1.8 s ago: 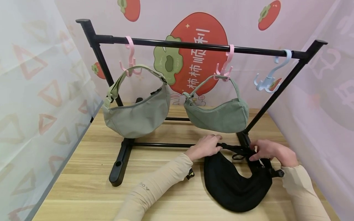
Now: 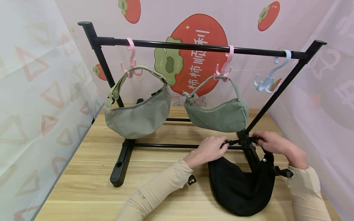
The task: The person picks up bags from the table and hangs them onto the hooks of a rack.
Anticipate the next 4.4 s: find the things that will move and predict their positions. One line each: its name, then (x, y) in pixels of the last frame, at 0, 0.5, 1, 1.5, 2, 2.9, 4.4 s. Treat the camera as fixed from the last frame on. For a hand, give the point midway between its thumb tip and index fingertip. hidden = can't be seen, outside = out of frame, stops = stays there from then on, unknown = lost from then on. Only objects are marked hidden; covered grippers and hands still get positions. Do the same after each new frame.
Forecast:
black crescent shoulder bag: (242, 190) (242, 185) (243, 179) (247, 163) (249, 154) (255, 140) (261, 127)
left hand: (226, 145) (226, 141) (227, 137) (233, 124) (237, 116) (240, 101) (244, 83)
right hand: (253, 142) (257, 137) (260, 133) (268, 120) (274, 110) (285, 91) (288, 76)

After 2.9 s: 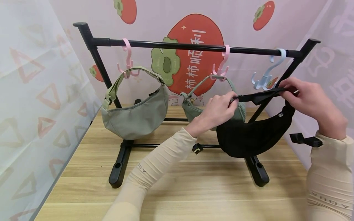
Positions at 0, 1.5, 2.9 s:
black crescent shoulder bag: (252, 139) (258, 125) (253, 127)
left hand: (236, 100) (240, 82) (242, 93)
right hand: (280, 90) (283, 74) (276, 85)

